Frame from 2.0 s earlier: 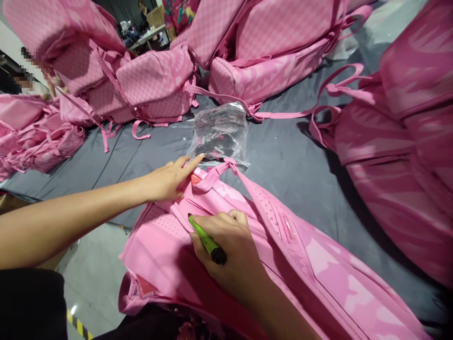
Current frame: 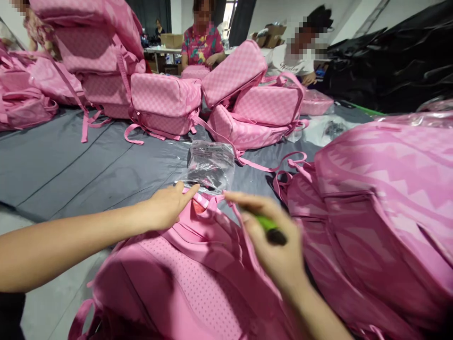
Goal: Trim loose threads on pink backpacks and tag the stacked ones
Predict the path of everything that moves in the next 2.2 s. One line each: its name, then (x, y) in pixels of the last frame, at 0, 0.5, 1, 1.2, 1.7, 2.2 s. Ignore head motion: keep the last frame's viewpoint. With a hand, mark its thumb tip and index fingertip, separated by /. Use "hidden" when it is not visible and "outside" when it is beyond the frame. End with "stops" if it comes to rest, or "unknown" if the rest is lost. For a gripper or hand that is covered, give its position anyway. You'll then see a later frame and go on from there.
pink backpack: (191, 279) (199, 277) (197, 260) (198, 255) (191, 256) (176, 280)
green pen-shaped tool: (268, 228) (210, 190) (211, 189) (211, 189) (212, 188) hidden
left hand: (176, 214)/(197, 187) (176, 208)/(196, 186) (175, 207)/(196, 187) (175, 206)/(196, 186) (176, 204)/(197, 184) (201, 186)/(197, 191)
right hand: (239, 210)/(225, 201) (213, 196)/(208, 181) unknown

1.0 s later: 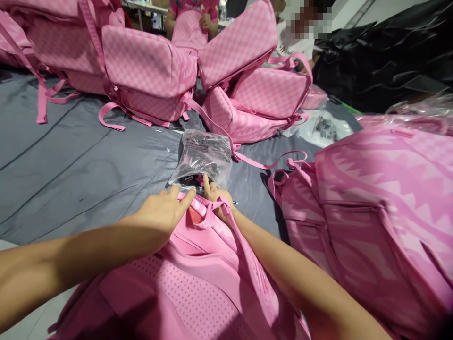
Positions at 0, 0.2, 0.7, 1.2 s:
pink backpack: (191, 283) (192, 277) (184, 280) outside
small black tag: hidden hidden (200, 186) (208, 208)
left hand: (165, 220)/(190, 192) (165, 219)/(190, 192) (166, 217)/(192, 190) (206, 214)/(197, 213)

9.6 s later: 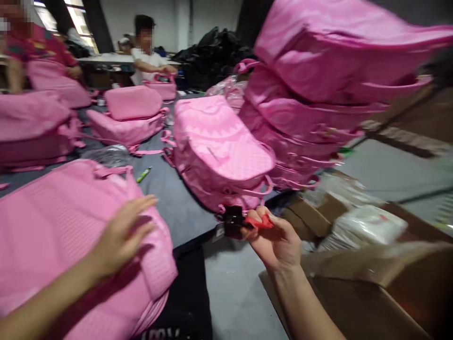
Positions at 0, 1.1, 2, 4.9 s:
pink backpack: (81, 246) (74, 262) (90, 258) (94, 254)
red thread snips: (258, 223) (122, 229) (129, 210) hidden
right hand: (270, 218)/(268, 224) (127, 232)/(125, 238) (130, 216)/(130, 209) (173, 194)/(166, 189)

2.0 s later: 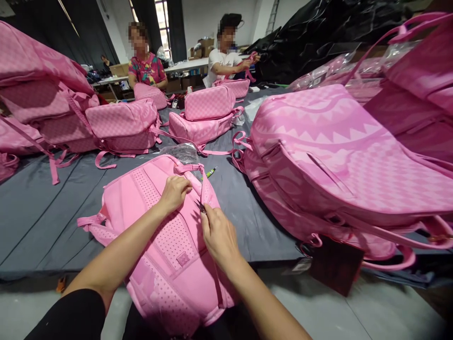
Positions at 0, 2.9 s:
left hand: (188, 187)/(191, 188) (129, 182)/(113, 165)
right hand: (204, 215)/(202, 207) (248, 202)/(239, 195)

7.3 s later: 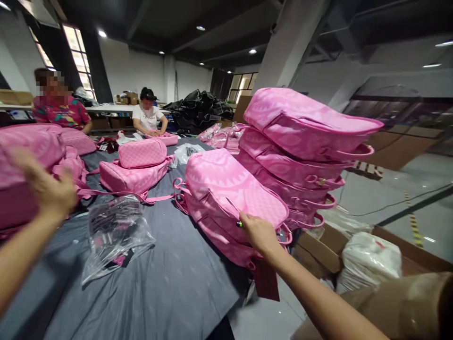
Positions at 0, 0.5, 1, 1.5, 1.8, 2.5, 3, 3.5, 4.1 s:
pink backpack: (234, 192) (303, 294) outside outside outside outside outside outside outside
green pen-shaped tool: (241, 224) hidden outside (200, 325) outside outside (191, 298) (181, 302) (178, 301)
right hand: (249, 224)/(242, 219) outside outside/(250, 323) (191, 336)/(180, 320) outside outside (178, 289)/(176, 294) (167, 298)/(168, 298) (165, 297)/(166, 297)

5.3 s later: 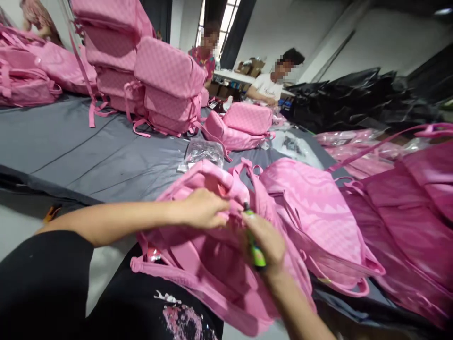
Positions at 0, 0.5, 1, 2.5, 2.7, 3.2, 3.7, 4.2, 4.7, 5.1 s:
pink backpack: (223, 250) (224, 239) (230, 241) (224, 234) (224, 233) (227, 234) (227, 233) (233, 235) (241, 244) (242, 238)
green pen-shaped tool: (253, 241) (243, 226) (253, 236) (250, 223) (248, 221) (250, 221) (248, 220) (239, 214) (245, 217) (243, 215)
left hand: (233, 218)/(223, 211) (229, 193)/(250, 174) (231, 210)/(269, 193) (239, 197)/(255, 185) (239, 198)/(255, 185) (238, 197)/(255, 185) (239, 196)/(255, 185) (223, 200)/(255, 181) (222, 192)/(251, 179) (220, 190)/(243, 169)
right hand: (245, 224)/(244, 211) (235, 223)/(234, 212) (244, 230)/(247, 218) (240, 216)/(237, 211) (240, 215)/(236, 210) (240, 213)/(239, 210) (240, 211)/(238, 209) (237, 210)/(235, 204) stops

